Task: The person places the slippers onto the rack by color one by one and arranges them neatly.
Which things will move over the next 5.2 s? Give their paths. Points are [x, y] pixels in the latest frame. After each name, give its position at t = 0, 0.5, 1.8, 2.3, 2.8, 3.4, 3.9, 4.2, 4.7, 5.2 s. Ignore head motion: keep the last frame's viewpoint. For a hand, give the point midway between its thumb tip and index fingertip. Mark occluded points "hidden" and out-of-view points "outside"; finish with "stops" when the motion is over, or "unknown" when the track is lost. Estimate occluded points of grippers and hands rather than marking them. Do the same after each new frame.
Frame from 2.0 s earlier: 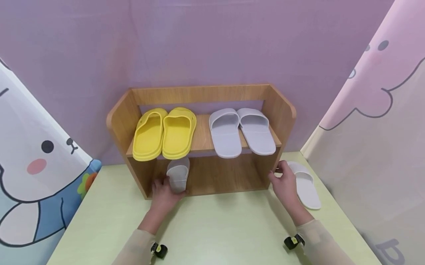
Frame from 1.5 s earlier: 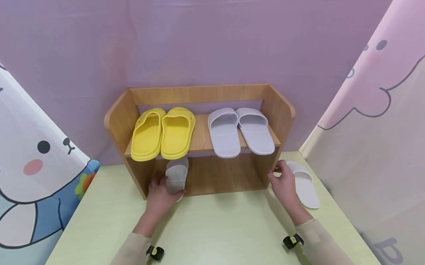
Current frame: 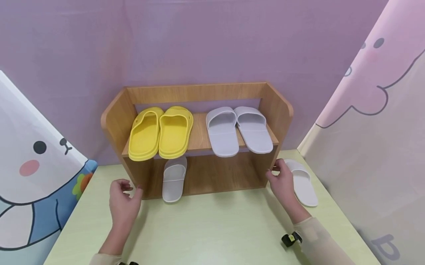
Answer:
white slipper: [301, 182] [301, 182] [301, 182] [301, 182] [301, 182] [297, 179] [297, 179] [298, 177] [298, 166] [297, 159]
right hand: [269, 169] [268, 168] [282, 173] [294, 181] [302, 186] [302, 190] [302, 190] [302, 188] [303, 181] [300, 173]

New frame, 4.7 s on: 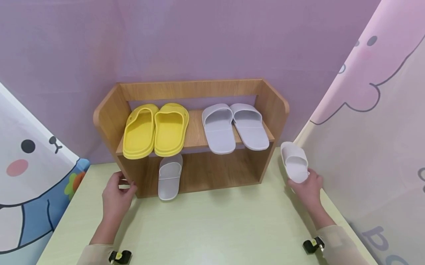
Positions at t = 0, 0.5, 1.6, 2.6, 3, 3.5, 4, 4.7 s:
white slipper: [294, 163] [293, 156] [298, 149] [294, 151] [284, 153] [271, 157] [254, 163] [233, 173]
right hand: [297, 177] [295, 170] [296, 164] [292, 167] [285, 168] [275, 172] [261, 177] [243, 184]

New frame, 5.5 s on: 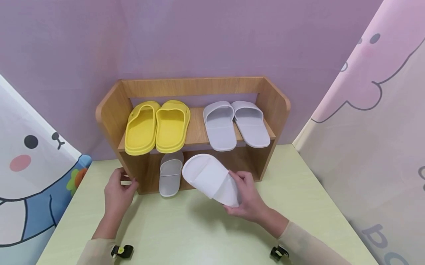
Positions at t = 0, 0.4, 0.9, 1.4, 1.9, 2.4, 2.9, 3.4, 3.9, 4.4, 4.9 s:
white slipper: [212, 180] [209, 177] [209, 170] [204, 165] [200, 163] [198, 162] [197, 164] [195, 168] [193, 169] stops
right hand: [226, 190] [221, 187] [218, 180] [210, 174] [204, 172] [201, 173] [197, 176] [196, 180] [192, 182] [192, 182] [195, 179]

